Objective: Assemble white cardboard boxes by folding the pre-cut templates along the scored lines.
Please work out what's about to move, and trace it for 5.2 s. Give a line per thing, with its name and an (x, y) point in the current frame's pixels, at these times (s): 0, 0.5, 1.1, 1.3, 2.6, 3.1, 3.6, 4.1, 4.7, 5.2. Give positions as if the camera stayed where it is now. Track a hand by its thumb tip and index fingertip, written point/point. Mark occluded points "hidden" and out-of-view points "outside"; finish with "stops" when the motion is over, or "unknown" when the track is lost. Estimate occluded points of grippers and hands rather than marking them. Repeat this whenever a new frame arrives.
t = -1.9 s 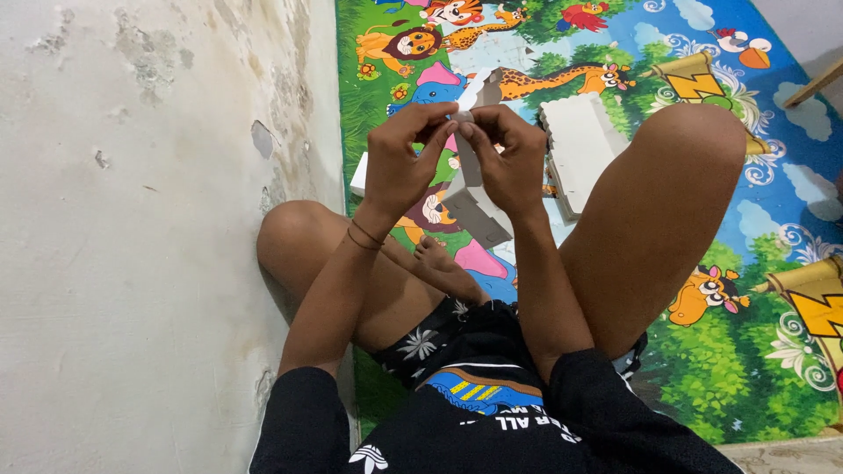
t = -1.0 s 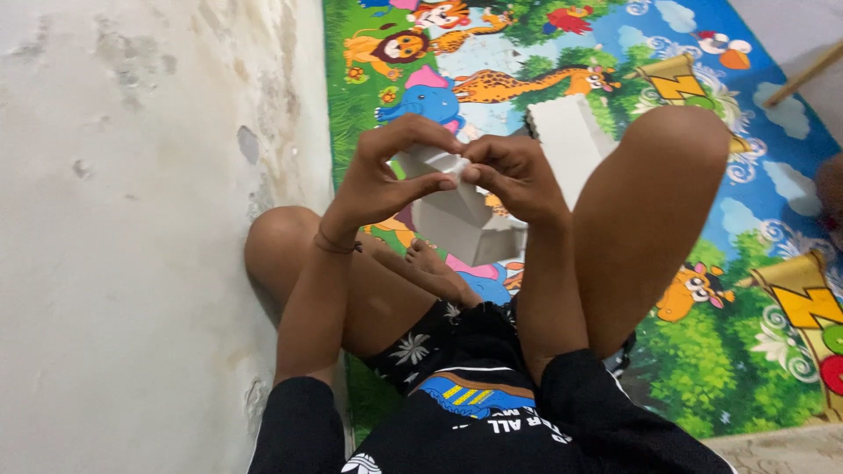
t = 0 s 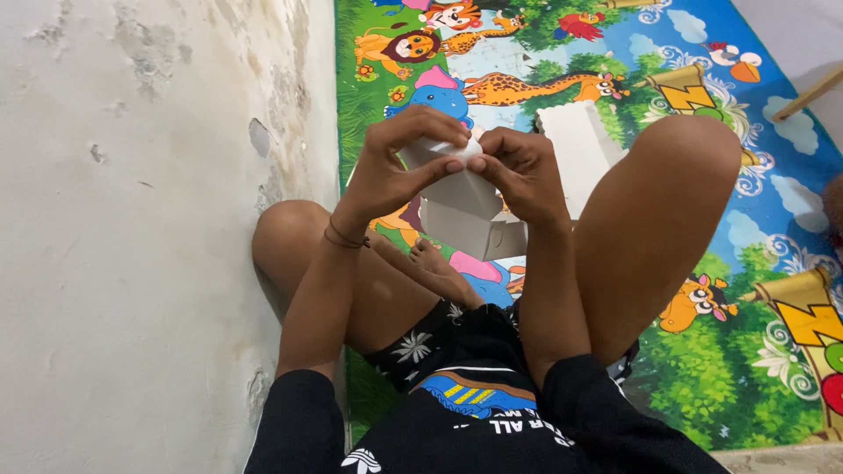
white cardboard box with scalloped lid: (464, 200) (465, 197) (475, 187) (475, 189) (463, 197) (466, 192) (491, 130) (478, 143) (513, 113) (510, 126)
left hand: (466, 162)/(464, 145) (458, 159)/(463, 140) (463, 140)/(459, 111) (462, 141)/(463, 120) (461, 136)/(470, 103) (463, 141)/(468, 100) (468, 129)/(450, 113) (430, 99)/(464, 121) (437, 110)/(453, 93) (447, 135)/(456, 79)
right hand: (474, 157)/(474, 164) (466, 161)/(461, 166) (475, 140)/(467, 145) (468, 138)/(458, 140) (470, 134)/(480, 115) (466, 134)/(467, 132) (524, 114)/(519, 108) (522, 155)/(518, 150) (600, 102)/(580, 110) (588, 109)/(572, 115)

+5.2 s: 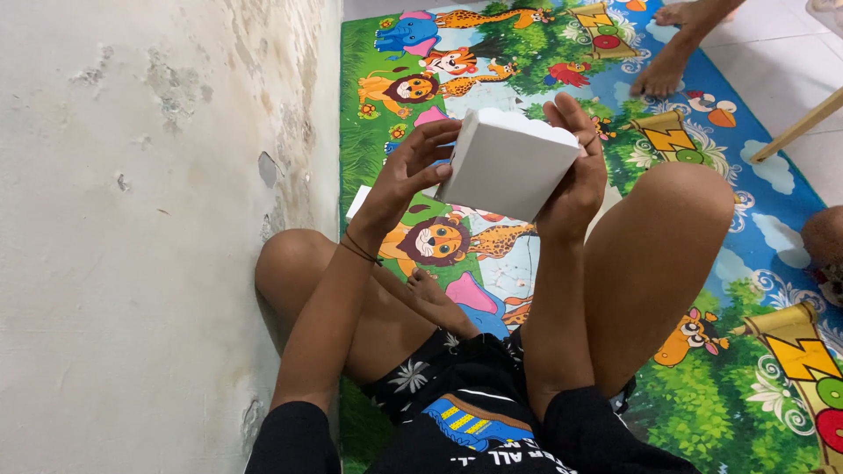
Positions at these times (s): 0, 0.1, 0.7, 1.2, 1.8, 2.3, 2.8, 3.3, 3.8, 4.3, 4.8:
white cardboard box with scalloped lid: (507, 163) (506, 165) (499, 173) (496, 178) (453, 167) (447, 151) (457, 152) (460, 152) (470, 155) (473, 147) (481, 151)
left hand: (450, 170)/(458, 121) (449, 171)/(455, 119) (448, 163)/(455, 114) (459, 178)/(457, 127) (402, 127)/(380, 102) (408, 126)/(384, 107) (419, 136)/(402, 112) (407, 144)/(410, 109) (429, 163)/(422, 114) (420, 168)/(418, 109) (447, 167)/(431, 123)
right hand: (577, 150)/(563, 155) (574, 153)/(563, 158) (562, 160)/(552, 168) (575, 146)/(535, 162) (499, 170)/(500, 166) (432, 227)/(419, 202) (431, 194)/(436, 204) (452, 191)/(459, 197) (458, 194)/(460, 200) (458, 186)/(460, 190) (454, 184)/(461, 190)

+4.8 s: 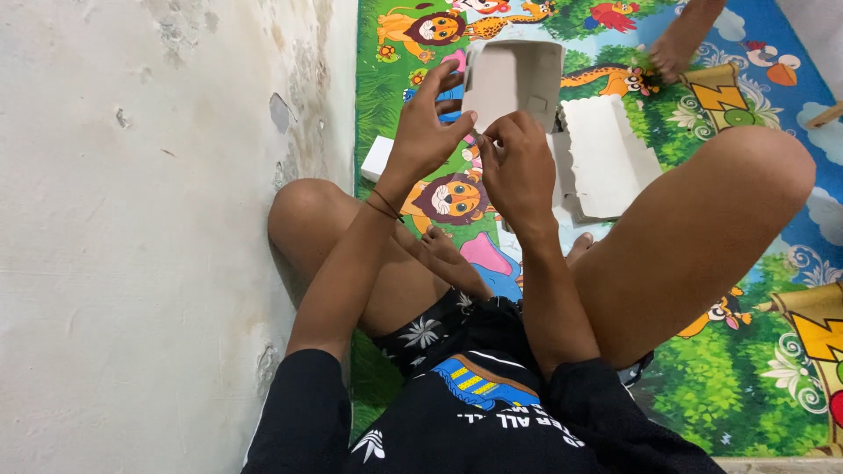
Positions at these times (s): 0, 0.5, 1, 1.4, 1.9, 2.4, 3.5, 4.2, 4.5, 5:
white cardboard box with scalloped lid: (514, 97) (505, 95) (513, 121) (522, 114) (521, 135) (510, 122) (504, 125) (515, 136) (519, 140) (518, 149)
left hand: (473, 115)/(459, 63) (437, 108)/(450, 61) (478, 105)/(483, 100) (473, 111)/(479, 101) (493, 125)/(497, 122) (493, 126)/(488, 128) (478, 134)/(472, 139) (478, 130)/(479, 133) (476, 129)/(478, 125) (486, 134)/(483, 126)
right hand: (480, 135)/(487, 142) (482, 137)/(487, 147) (489, 132)/(491, 146) (505, 126)/(507, 139) (503, 125)/(497, 135) (501, 127)/(495, 135) (498, 141)/(481, 134) (487, 134)/(484, 127) (482, 133)/(484, 130) (497, 128)/(494, 124)

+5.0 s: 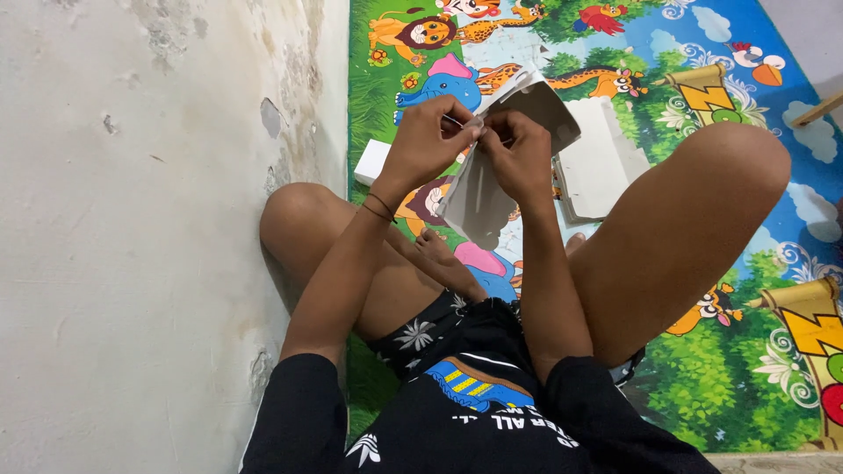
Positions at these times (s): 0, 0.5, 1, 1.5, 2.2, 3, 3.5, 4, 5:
white cardboard box with scalloped lid: (507, 147) (509, 148) (521, 143) (489, 139) (458, 132) (495, 59) (474, 70) (489, 74) (466, 96)
left hand: (475, 133)/(472, 125) (474, 130)/(477, 122) (484, 147)/(492, 109) (443, 123)/(467, 103) (420, 110)/(443, 90) (365, 44)/(360, 24) (415, 57)/(443, 56) (450, 83)/(441, 39) (464, 91)/(426, 47)
right hand: (486, 127)/(483, 123) (484, 128)/(483, 121) (495, 120)/(493, 114) (479, 128)/(475, 110) (490, 150)/(512, 102) (575, 84)/(588, 70) (550, 90)/(543, 64) (529, 97)/(533, 67) (506, 109)/(501, 79)

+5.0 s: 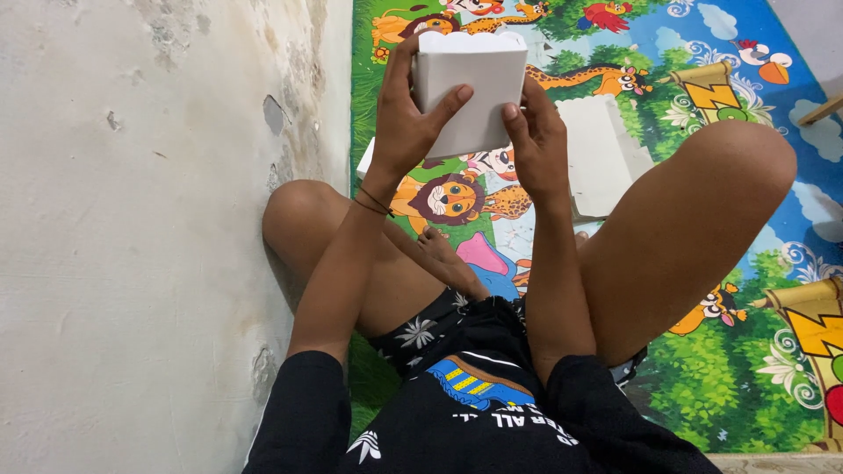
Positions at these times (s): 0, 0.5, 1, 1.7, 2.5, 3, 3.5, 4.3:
white cardboard box with scalloped lid: (469, 92) (465, 101) (447, 113) (396, 163) (397, 153) (378, 150) stops
left hand: (467, 88)/(429, 43) (460, 86)/(433, 59) (413, 56)/(389, 27) (402, 60)/(383, 31) (376, 53)/(343, 23) (268, 59)/(248, 41) (266, 57)/(250, 33) (297, 48)/(280, 25)
right hand: (509, 106)/(505, 75) (505, 104)/(497, 79) (491, 111)/(469, 127) (404, 154)/(411, 170) (403, 169)/(420, 136) (389, 178)/(403, 156) stops

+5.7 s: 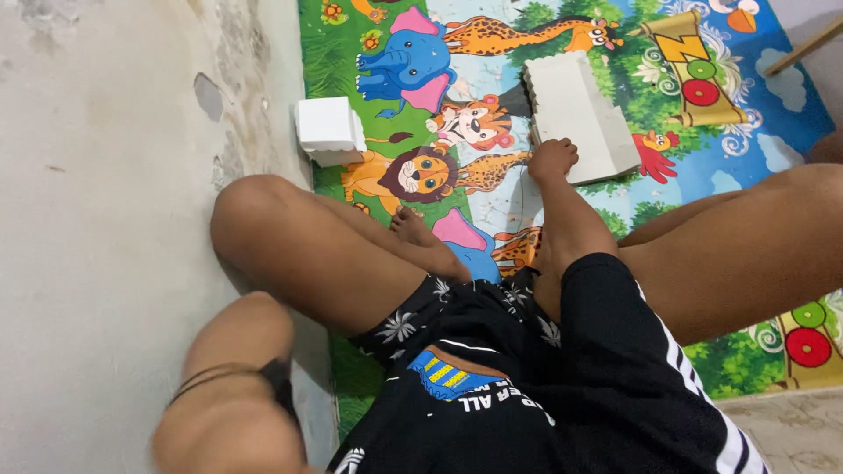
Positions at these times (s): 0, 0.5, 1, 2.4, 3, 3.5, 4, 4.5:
right hand: (538, 159)/(558, 150) (542, 147)/(546, 147) (540, 146)/(543, 149) (570, 137)/(568, 136) (547, 118)/(560, 140) (552, 138)/(550, 138) (554, 138)/(557, 116) (542, 140)/(562, 118)

